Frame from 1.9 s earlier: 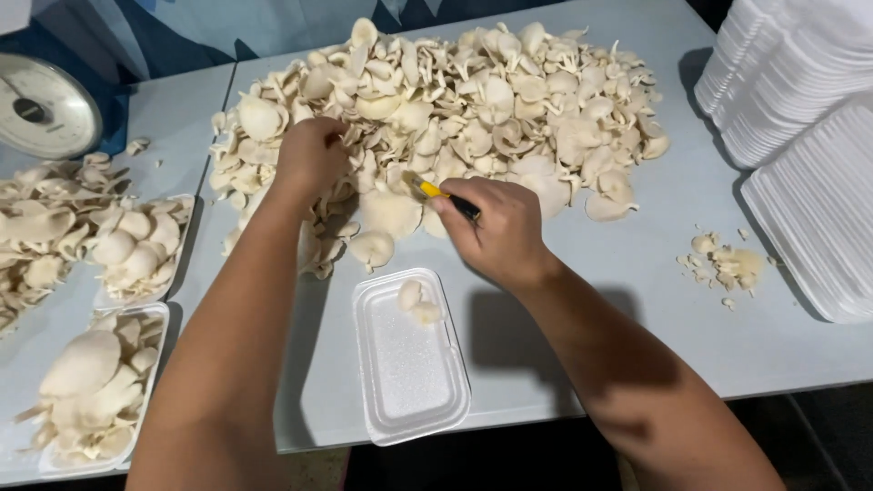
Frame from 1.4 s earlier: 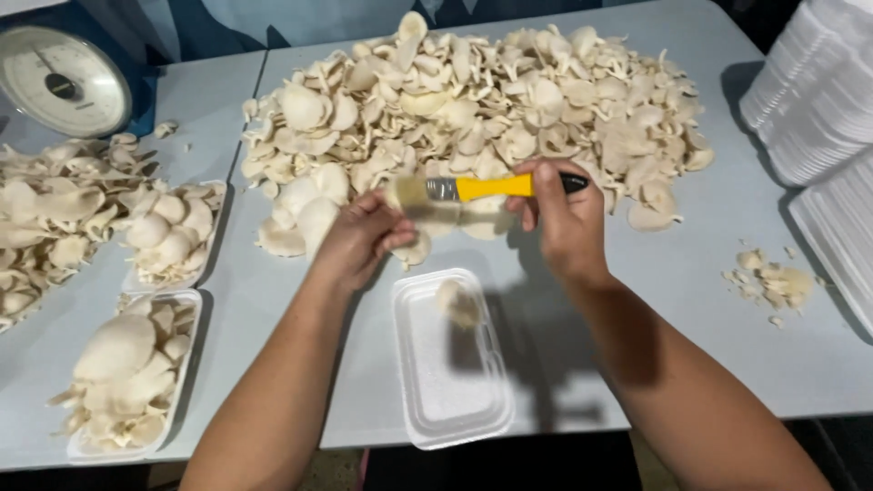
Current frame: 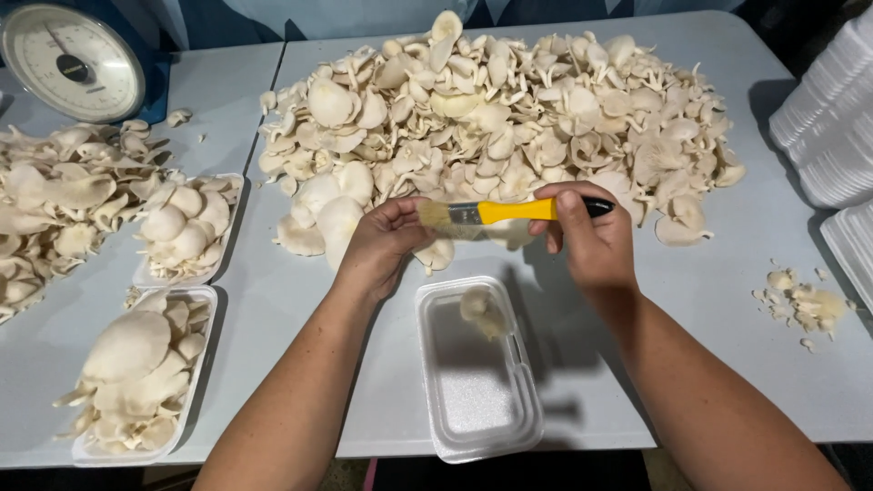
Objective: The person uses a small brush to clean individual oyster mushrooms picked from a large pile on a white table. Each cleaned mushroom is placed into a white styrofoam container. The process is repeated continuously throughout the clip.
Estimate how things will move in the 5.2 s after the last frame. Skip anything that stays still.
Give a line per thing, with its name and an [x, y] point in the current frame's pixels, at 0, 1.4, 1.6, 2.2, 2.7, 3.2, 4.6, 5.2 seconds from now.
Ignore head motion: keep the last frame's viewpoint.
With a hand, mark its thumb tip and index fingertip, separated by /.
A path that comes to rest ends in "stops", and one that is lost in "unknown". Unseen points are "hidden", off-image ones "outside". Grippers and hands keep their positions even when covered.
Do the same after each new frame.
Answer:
yellow brush with black handle tip: [516, 211] [521, 203] [523, 202] [529, 200] [523, 202] [549, 205] [548, 215] [549, 219]
small round-capped oyster mushroom: [427, 215] [433, 209] [429, 209] [428, 210] [419, 204] [424, 211] [440, 226] [453, 314]
left hand: [438, 235]/[431, 203] [421, 222]/[428, 199] [420, 221]/[419, 201] [420, 222]/[419, 200] [427, 220]/[417, 195] [424, 218]/[420, 197] [428, 237]/[439, 205] [451, 305]/[472, 307]
right hand: [564, 192]/[536, 197] [568, 189]/[544, 191] [574, 188]/[547, 190] [576, 187]/[551, 188] [587, 181]/[551, 190] [593, 180]/[567, 194] [577, 177]/[562, 201] [571, 180]/[559, 201]

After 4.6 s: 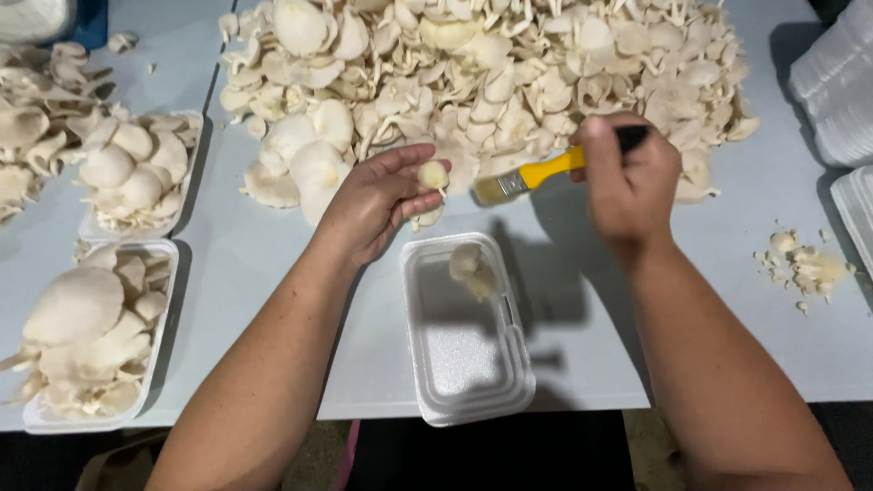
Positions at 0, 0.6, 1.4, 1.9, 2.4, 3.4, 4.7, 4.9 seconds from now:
yellow brush with black handle tip: [557, 165] [557, 170] [550, 144] [529, 148] [534, 146] [533, 143] [559, 129] [561, 131]
small round-capped oyster mushroom: [432, 176] [446, 274] [457, 273] stops
small white oyster mushroom: hidden hidden hidden hidden [398, 190] [410, 147] [414, 148] [426, 170]
left hand: [418, 189]/[431, 152] [444, 264]/[466, 266] [425, 243]/[429, 247] [403, 164]/[412, 151] [410, 192]/[396, 179] [401, 156]/[401, 132] [409, 162]/[414, 152] [423, 192]/[431, 143]
right hand: [594, 120]/[573, 149] [586, 123]/[570, 149] [578, 125]/[564, 126] [547, 144]/[542, 137] [547, 149]/[547, 138] [606, 132]/[567, 131] [607, 111]/[580, 114] [606, 112]/[580, 118]

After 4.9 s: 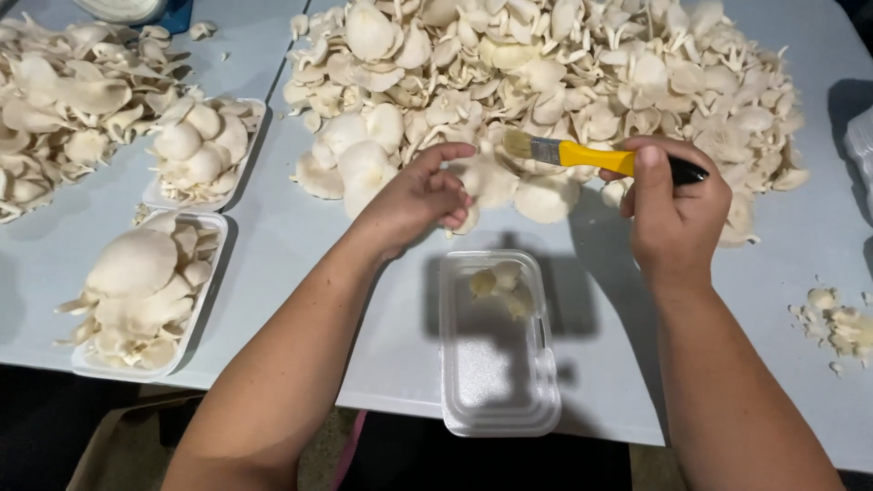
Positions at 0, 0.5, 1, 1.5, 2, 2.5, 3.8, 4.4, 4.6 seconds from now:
yellow brush with black handle tip: [603, 160] [605, 158] [600, 159] [599, 161] [597, 167] [593, 170] [579, 174] [558, 179] [592, 161]
small white oyster mushroom: [464, 181] [492, 235] [494, 284] stops
small cream oyster mushroom: hidden hidden hidden hidden hidden hidden hidden [448, 147] [450, 180]
left hand: [459, 201]/[473, 156] [480, 265]/[516, 234] [499, 281]/[513, 262] [394, 133]/[398, 119] [436, 88]/[445, 86] [414, 1]/[426, 9] [481, 101]/[461, 78] [460, 170]/[470, 134] [457, 199]/[463, 177]
right hand: [651, 147]/[623, 150] [653, 147]/[626, 150] [645, 150]/[625, 148] [607, 177]/[610, 161] [606, 190]/[606, 170] [603, 195]/[605, 175] [595, 193]/[596, 174] [627, 178]/[593, 170] [651, 160]/[623, 156]

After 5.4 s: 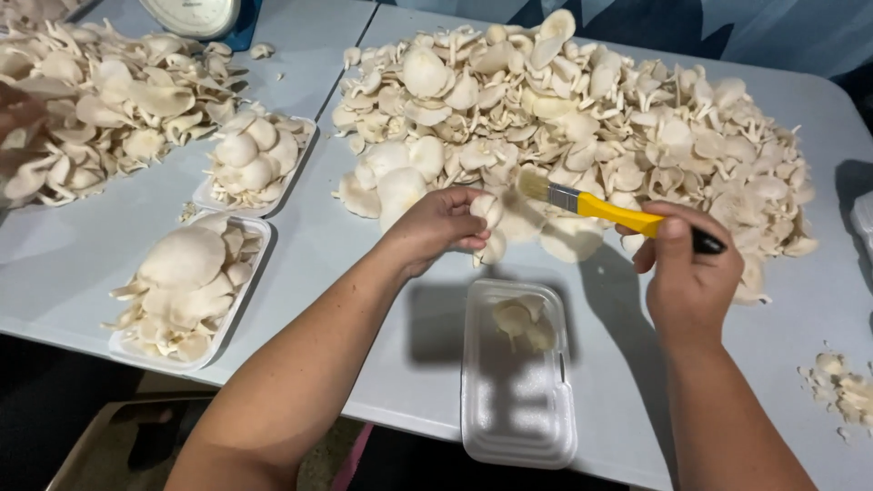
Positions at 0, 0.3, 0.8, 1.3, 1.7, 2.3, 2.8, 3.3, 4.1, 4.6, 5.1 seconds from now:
yellow brush with black handle tip: [618, 214] [621, 214] [599, 226] [586, 232] [580, 239] [593, 233] [591, 230] [640, 213] [641, 211] [623, 203] [660, 202]
small cream oyster mushroom: [486, 210] [485, 211] [490, 218] [486, 212] [488, 208] [484, 205] [483, 214] [503, 231] [506, 318] hidden hidden
left hand: [486, 224]/[493, 202] [486, 227]/[492, 200] [487, 233]/[494, 218] [489, 230]/[495, 204] [487, 231]/[493, 203] [485, 218]/[498, 187] [488, 242]/[511, 203] [501, 247]/[498, 235] [494, 315]/[506, 316] [490, 228]/[505, 219] [498, 136]/[506, 101]
right hand: [671, 217]/[646, 209] [673, 209]/[647, 206] [640, 238]/[627, 225] [654, 233]/[622, 226] [638, 236]/[615, 230] [659, 228]/[625, 225] [653, 221]/[620, 222] [716, 206]/[674, 210] [705, 205]/[672, 207] [620, 233]/[629, 211] [657, 239]/[658, 219]

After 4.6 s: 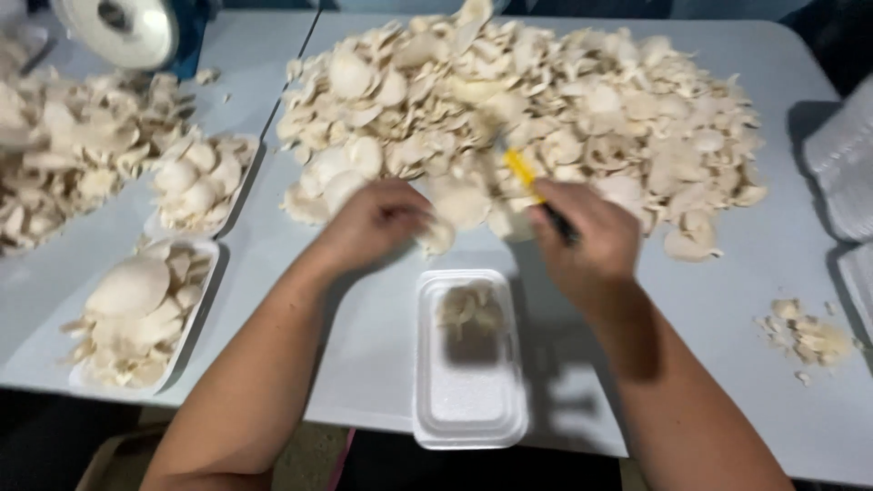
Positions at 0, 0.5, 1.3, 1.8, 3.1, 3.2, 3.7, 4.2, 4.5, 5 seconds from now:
yellow brush with black handle tip: [527, 177] [549, 172] [524, 186] [518, 197] [503, 202] [504, 206] [518, 205] [513, 199] [506, 202] [522, 191]
small oyster mushroom cluster: hidden hidden [411, 201] [406, 205] [421, 197] [420, 195] [415, 183] [420, 201] [418, 203] [432, 224]
left hand: [422, 220]/[435, 209] [435, 127]/[437, 92] [409, 191]/[406, 186] [402, 187]/[405, 174] [411, 189]/[410, 183] [404, 184]/[403, 178] [391, 179]/[395, 165] [427, 226]/[440, 202] [427, 219]/[440, 203] [426, 225]/[442, 215]
right hand: [528, 207]/[534, 185] [551, 208]/[553, 189] [561, 196]/[550, 184] [562, 187]/[548, 188] [549, 206]/[535, 195] [551, 210]/[535, 203] [551, 200]/[538, 194] [560, 190]/[541, 191] [560, 199]/[543, 194] [559, 198]/[548, 189]

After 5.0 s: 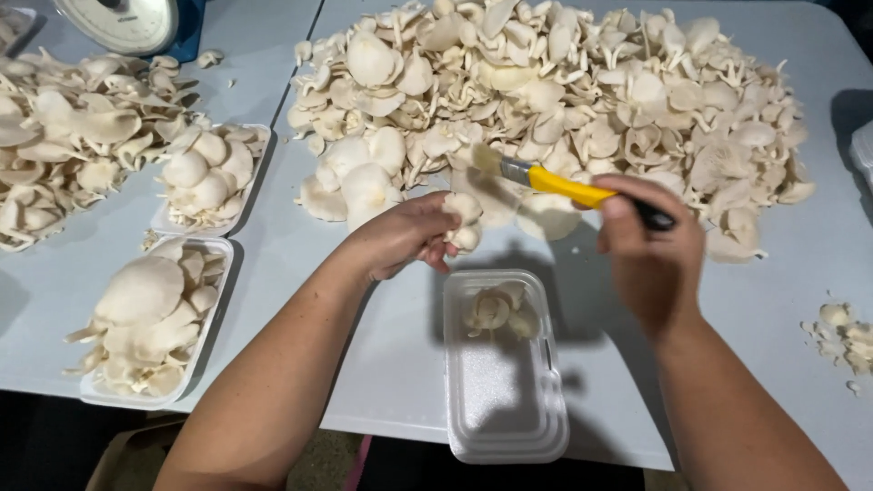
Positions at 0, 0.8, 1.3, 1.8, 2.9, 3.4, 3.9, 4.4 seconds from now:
yellow brush with black handle tip: [570, 188] [552, 212] [563, 210] [604, 186] [571, 204] [566, 201] [610, 183] [604, 188]
small oyster mushroom cluster: [462, 221] [452, 194] [443, 192] [462, 233] [512, 336] stops
tiny oyster mushroom: hidden hidden hidden hidden hidden [451, 196] [468, 231] [480, 299]
left hand: [457, 221]/[472, 211] [454, 220]/[472, 194] [451, 219]/[462, 188] [478, 237]/[479, 230] [412, 209]/[425, 203] [451, 196]/[451, 191] [458, 227]/[478, 228] [483, 291]/[490, 303]
right hand: [613, 196]/[598, 186] [608, 211]/[582, 207] [614, 213]/[591, 204] [658, 183]/[632, 179] [605, 201]/[591, 193] [614, 190]/[591, 194] [663, 170]/[639, 173] [646, 182]/[625, 181]

